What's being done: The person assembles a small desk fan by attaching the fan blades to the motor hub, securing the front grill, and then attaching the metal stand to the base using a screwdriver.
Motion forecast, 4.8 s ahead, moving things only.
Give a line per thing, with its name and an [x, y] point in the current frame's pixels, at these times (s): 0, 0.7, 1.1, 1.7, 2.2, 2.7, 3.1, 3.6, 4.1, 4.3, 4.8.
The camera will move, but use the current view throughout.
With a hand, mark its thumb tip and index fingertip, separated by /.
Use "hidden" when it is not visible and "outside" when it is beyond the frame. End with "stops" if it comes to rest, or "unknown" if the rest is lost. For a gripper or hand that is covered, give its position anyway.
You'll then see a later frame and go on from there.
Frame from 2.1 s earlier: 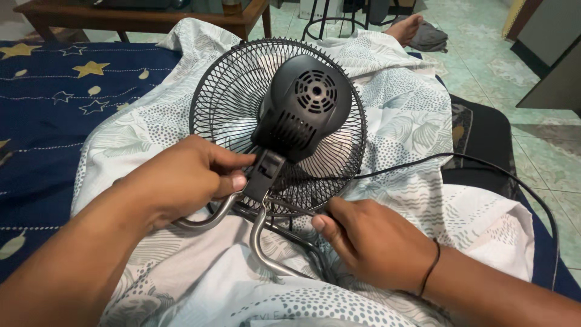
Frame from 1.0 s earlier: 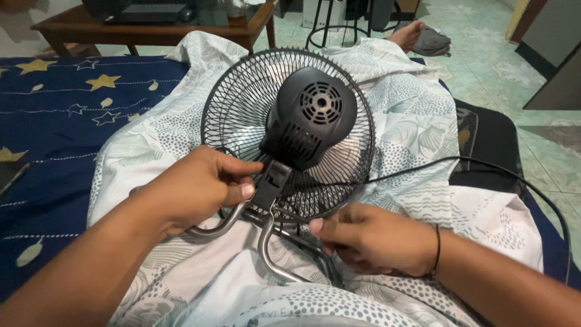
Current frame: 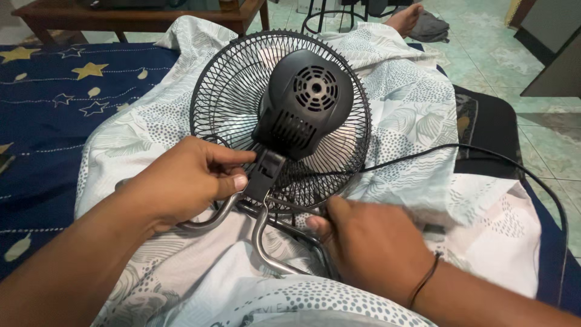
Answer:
black desk fan with metal stand: [281, 138] [277, 137] [275, 139] [276, 138] [278, 138] [282, 138] [298, 114] [311, 125] [313, 129] [310, 127] [263, 94]
black-handled screwdriver: [323, 214] [314, 212] [310, 221] [310, 221] [338, 217] [378, 179] [414, 175] [376, 181] [378, 184] [380, 179] [357, 156]
left hand: [247, 183]/[257, 161] [245, 186]/[250, 163] [242, 185]/[248, 167] [243, 186]/[248, 166] [253, 172]/[266, 160] [285, 194]/[259, 180] [251, 142]/[246, 148] [265, 124]/[274, 143] [300, 54]/[272, 78] [310, 53]/[303, 63] [198, 57]/[223, 53]
right hand: [312, 222]/[336, 222] [309, 218]/[327, 218] [295, 215]/[322, 248] [287, 217]/[317, 250] [328, 223]/[351, 250] [354, 183]/[369, 208] [411, 134]/[398, 159] [370, 133]/[365, 149] [356, 152]/[368, 160] [355, 150]/[367, 154] [326, 162]/[326, 150]

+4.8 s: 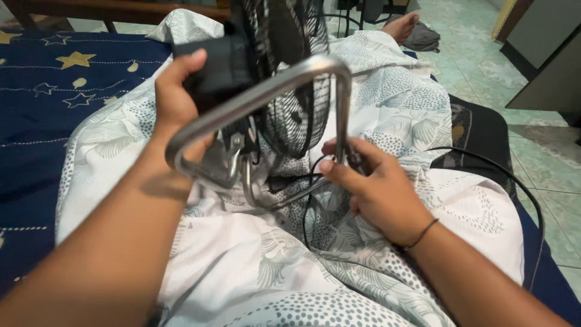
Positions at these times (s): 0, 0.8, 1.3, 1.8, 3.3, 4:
black desk fan with metal stand: [263, 95] [270, 97] [269, 92] [249, 91] [239, 101] [230, 108]
black-handled screwdriver: [358, 163] [355, 161] [350, 176] [380, 163] hidden hidden
left hand: [196, 53]/[222, 51] [181, 32]/[195, 15] [182, 28]/[194, 12] [164, 46]/[186, 41] [183, 120]/[217, 132] [18, 48]/[76, 96]
right hand: [326, 168]/[326, 155] [338, 156]/[327, 162] [331, 150]/[320, 165] [378, 136]/[359, 145] [327, 76]/[317, 68] [364, 78]/[342, 93]

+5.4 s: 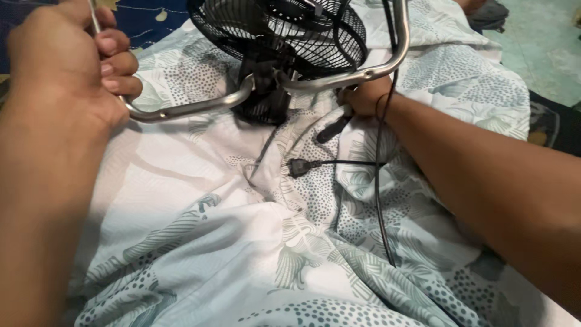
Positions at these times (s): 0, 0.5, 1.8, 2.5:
black desk fan with metal stand: [272, 50] [290, 62] [295, 79] [308, 80]
small black rubber foot: hidden [485, 44] [427, 117] [413, 119]
left hand: outside/[99, 21] outside/[146, 39] [158, 18]/[168, 22] outside
right hand: [342, 96]/[344, 99] [507, 36]/[481, 43] [443, 125]/[427, 123] [429, 132]/[416, 119]

